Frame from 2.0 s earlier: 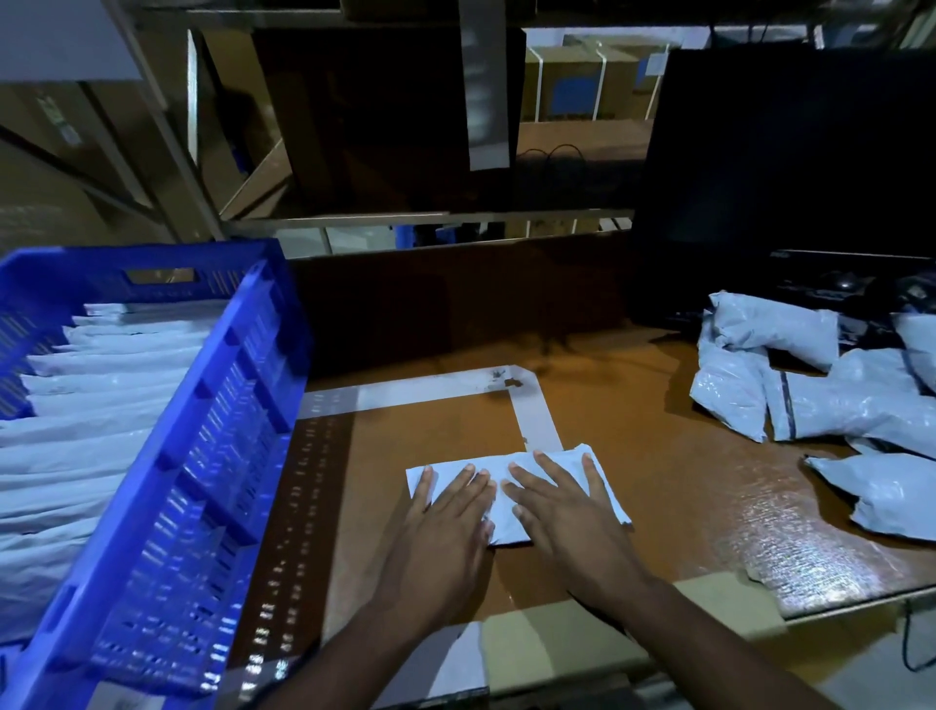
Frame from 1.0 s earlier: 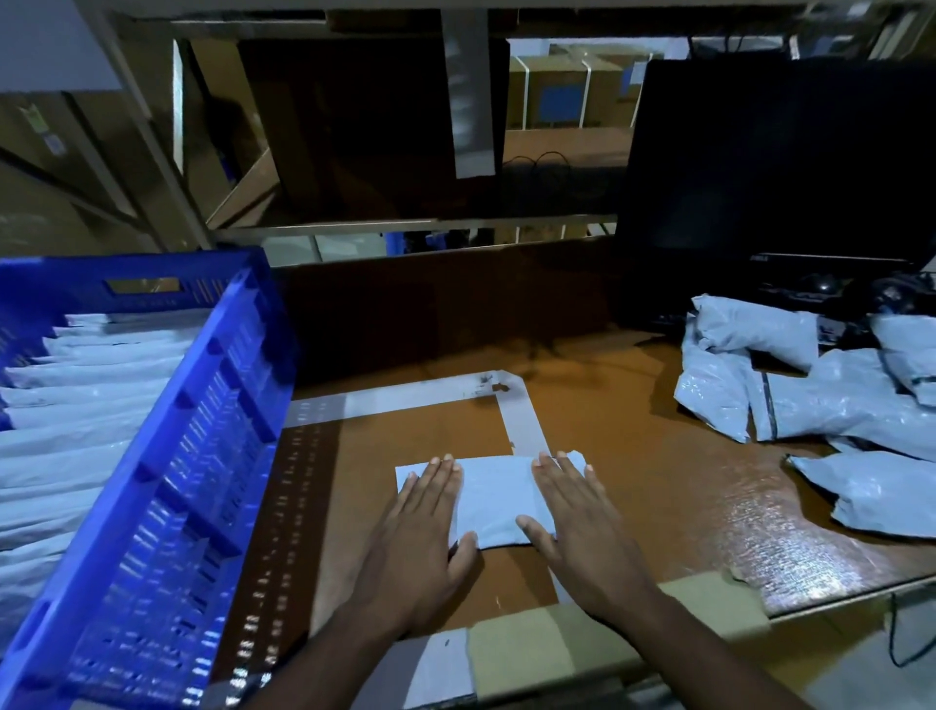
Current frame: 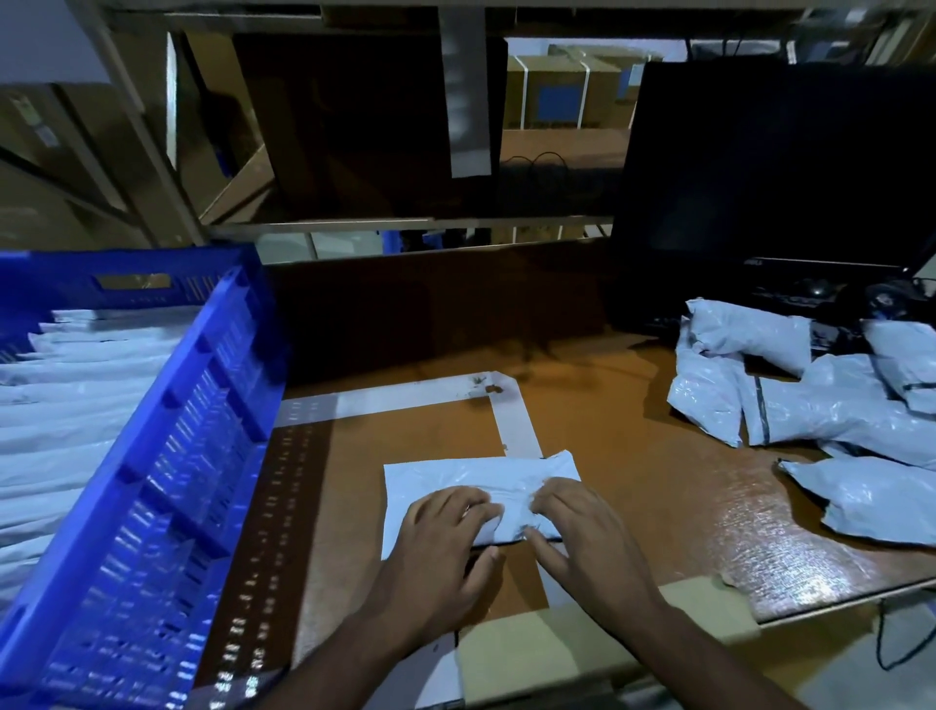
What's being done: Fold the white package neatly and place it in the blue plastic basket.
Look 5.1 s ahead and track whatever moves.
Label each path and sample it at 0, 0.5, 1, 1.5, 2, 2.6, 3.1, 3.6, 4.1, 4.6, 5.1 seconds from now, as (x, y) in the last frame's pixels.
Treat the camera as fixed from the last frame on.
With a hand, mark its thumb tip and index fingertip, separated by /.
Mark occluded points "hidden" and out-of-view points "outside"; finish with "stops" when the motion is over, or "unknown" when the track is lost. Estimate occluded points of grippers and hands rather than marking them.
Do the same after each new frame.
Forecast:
left hand: (496, 538)/(504, 504) (479, 500)/(488, 475) (472, 517)/(473, 481) (441, 527)/(442, 512) (462, 507)/(469, 466) (461, 510)/(461, 471) (471, 497)/(464, 462) (458, 508)/(422, 445) (447, 558)/(420, 469) (429, 481)/(392, 424) (465, 505)/(465, 462)
right hand: (528, 533)/(529, 513) (515, 511)/(506, 489) (508, 508)/(502, 483) (496, 523)/(466, 496) (507, 499)/(494, 486) (516, 513)/(528, 475) (488, 499)/(497, 476) (508, 495)/(537, 439) (542, 544)/(540, 482) (567, 442)/(577, 418) (505, 506)/(505, 484)

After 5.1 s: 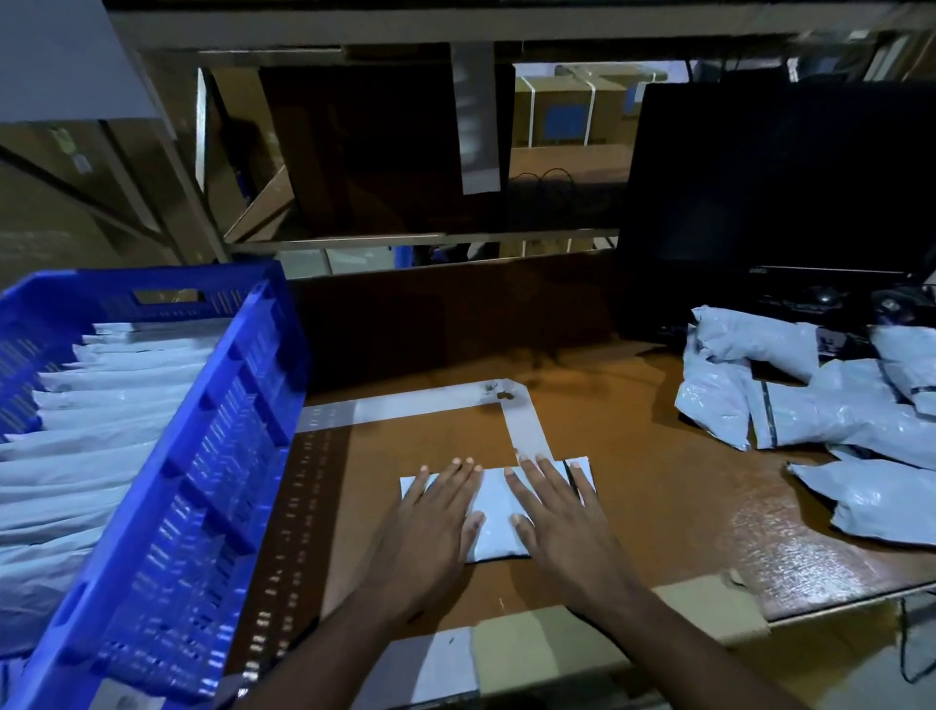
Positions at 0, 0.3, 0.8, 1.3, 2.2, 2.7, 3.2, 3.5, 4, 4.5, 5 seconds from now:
white plastic mailer package with black stripe: (499, 512) (498, 512) (500, 511) (497, 511) (456, 489) (189, 501) outside outside outside outside outside
left hand: (479, 505)/(478, 466) (476, 513)/(462, 463) (470, 523)/(435, 459) (440, 563)/(442, 532) (331, 434)/(338, 415) (77, 481)/(16, 378) outside outside outside outside outside
right hand: (517, 507)/(517, 487) (515, 515)/(514, 485) (542, 518)/(571, 454) (593, 551)/(597, 509) (590, 442)/(575, 444) (394, 370)/(375, 367) outside (1, 583)/outside (99, 538)/(87, 549) (66, 557)/(70, 547) (63, 660)/(95, 641)

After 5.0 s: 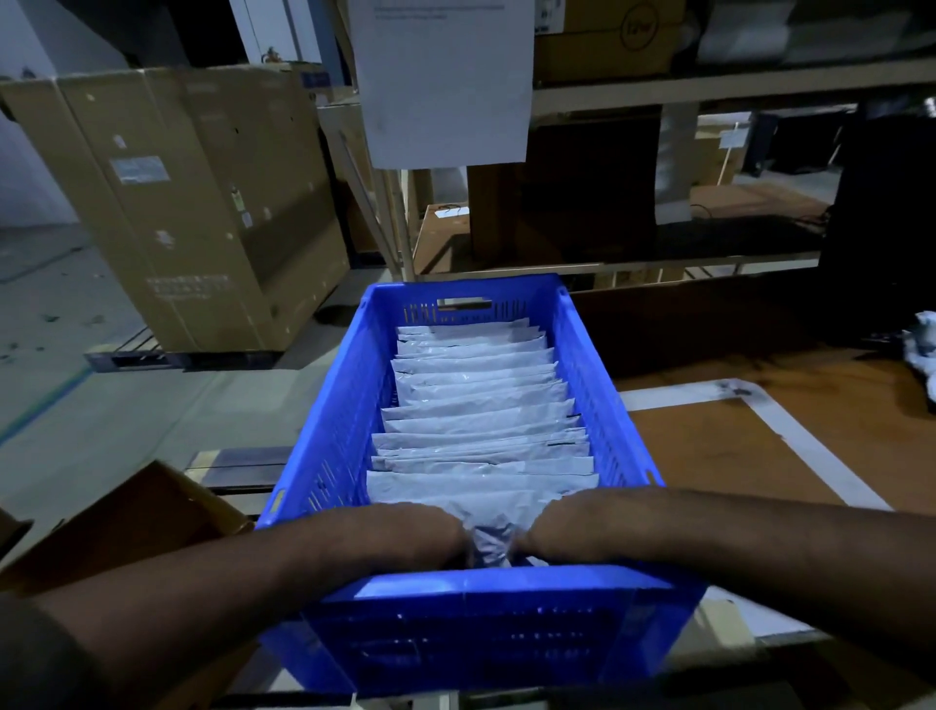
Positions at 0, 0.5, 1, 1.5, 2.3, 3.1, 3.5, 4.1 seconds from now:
white plastic mailer package: outside outside outside outside outside (843, 454) (823, 464) (801, 480)
left hand: (449, 572)/(459, 573) (471, 566)/(473, 543) (570, 391)/(554, 389) (912, 415)/(884, 385) outside/(935, 400) (765, 437)/(748, 437) (790, 431)/(764, 409) (815, 477)/(769, 438)
right hand: (539, 561)/(525, 558) (549, 537)/(536, 526) (596, 423)/(581, 398) (905, 445)/(889, 429) outside outside/(925, 459) (882, 453)/(843, 434) (834, 503)/(800, 475)

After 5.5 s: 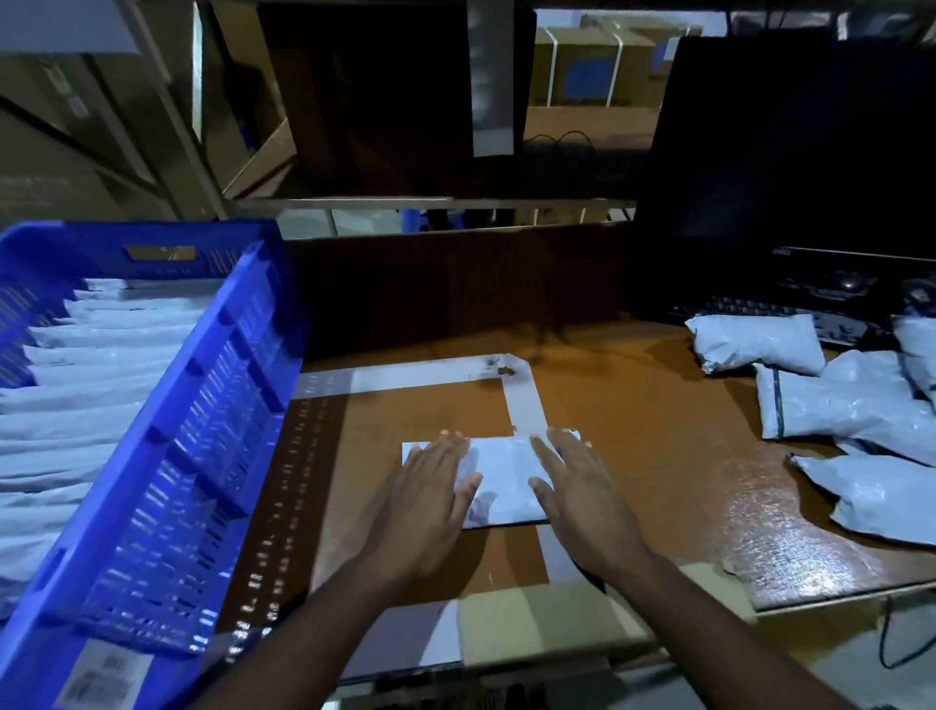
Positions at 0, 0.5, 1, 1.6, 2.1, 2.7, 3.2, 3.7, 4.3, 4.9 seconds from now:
white plastic mailer package: (497, 480) (499, 479) (495, 485) (494, 484) (494, 492) (497, 499) stops
left hand: (477, 474)/(468, 433) (479, 493)/(468, 442) (470, 506)/(471, 457) (473, 510)/(472, 466) (471, 490)/(453, 437) (471, 498)/(456, 441) (481, 534)/(478, 482) (484, 529)/(482, 476) (478, 516)/(460, 460) (479, 521)/(446, 450)
right hand: (533, 476)/(533, 438) (537, 488)/(538, 443) (501, 505)/(486, 477) (499, 506)/(483, 469) (524, 491)/(518, 450) (523, 501)/(522, 452) (510, 527)/(495, 500) (507, 516)/(492, 490) (508, 516)/(512, 459) (517, 522)/(525, 461)

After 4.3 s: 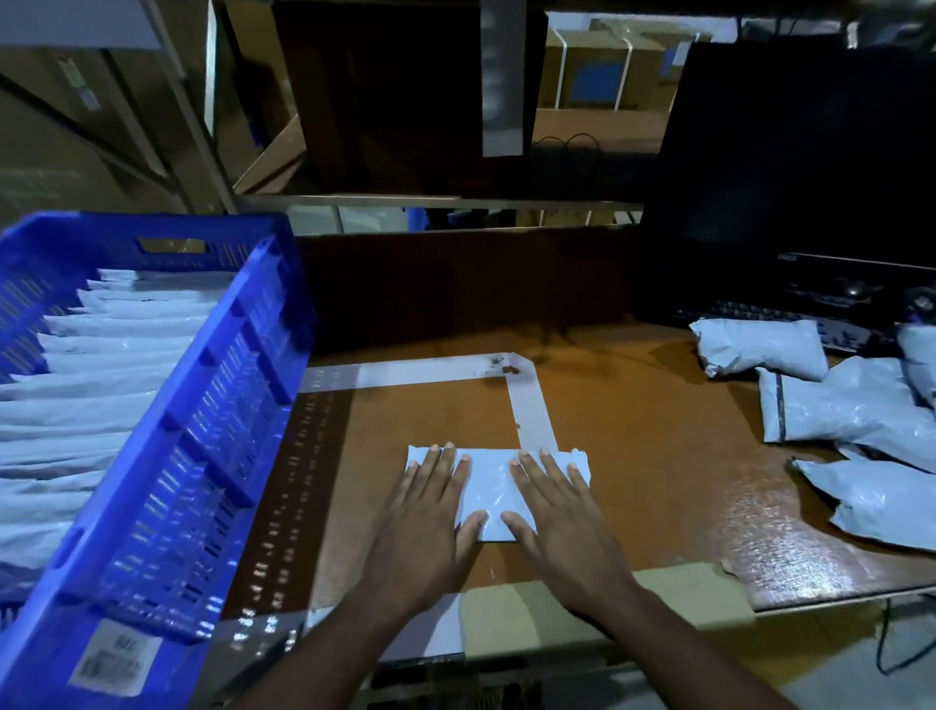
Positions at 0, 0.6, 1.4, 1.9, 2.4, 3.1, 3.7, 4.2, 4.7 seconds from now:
white plastic mailer package: (497, 493) (499, 495) (499, 476) (497, 475) (497, 477) (500, 476) (502, 452) (485, 487) (493, 493)
left hand: (481, 511)/(464, 456) (482, 516)/(450, 446) (486, 523)/(475, 462) (484, 503)/(474, 451) (477, 478)/(464, 429) (478, 480)/(445, 421) (428, 450)/(422, 426) (449, 460)/(431, 417) (470, 493)/(465, 440)
right hand: (510, 511)/(515, 456) (520, 518)/(528, 458) (506, 508)/(495, 470) (505, 498)/(488, 462) (509, 483)/(518, 434) (520, 503)/(551, 428) (583, 438)/(574, 418) (518, 461)/(520, 425) (501, 502)/(508, 459)

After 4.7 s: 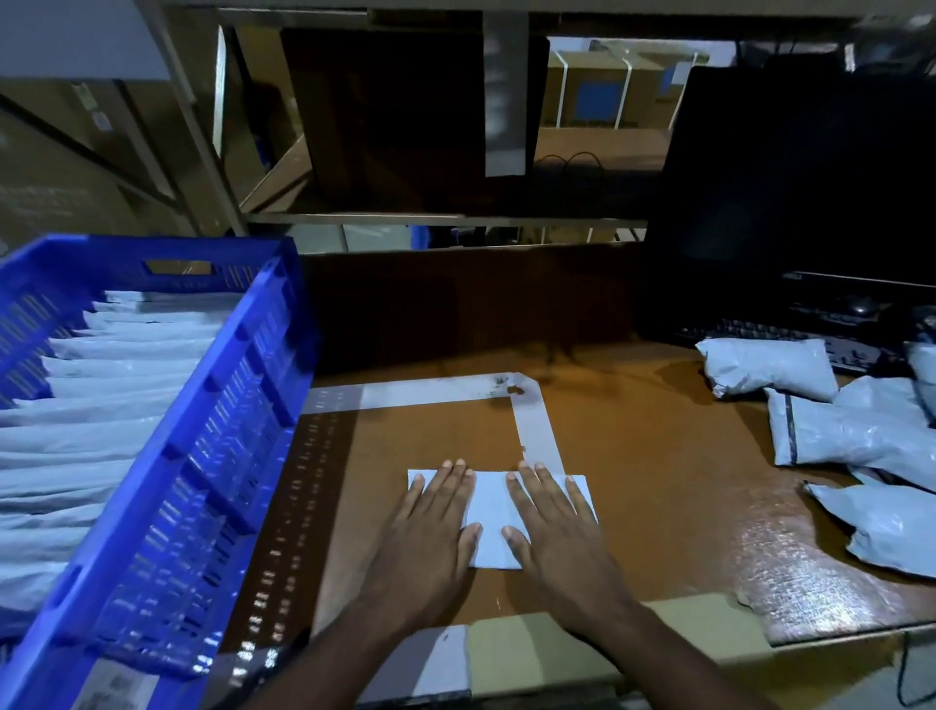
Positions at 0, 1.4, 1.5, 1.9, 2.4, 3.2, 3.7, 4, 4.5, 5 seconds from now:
white plastic mailer package: (499, 518) (505, 521) (505, 517) (505, 517) (502, 529) (495, 532) (495, 556) (474, 539) (122, 519) outside
left hand: (476, 519)/(470, 463) (485, 560)/(478, 498) (484, 554)/(476, 491) (485, 540)/(482, 489) (482, 531)/(459, 464) (452, 515)/(421, 459) (429, 514)/(431, 470) (403, 492)/(405, 453) outside outside
right hand: (507, 527)/(513, 482) (503, 554)/(504, 500) (503, 547)/(503, 493) (498, 529)/(494, 495) (507, 525)/(526, 462) (542, 518)/(555, 467) (557, 542)/(551, 478) (545, 533)/(540, 501) (251, 513)/(254, 449) outside

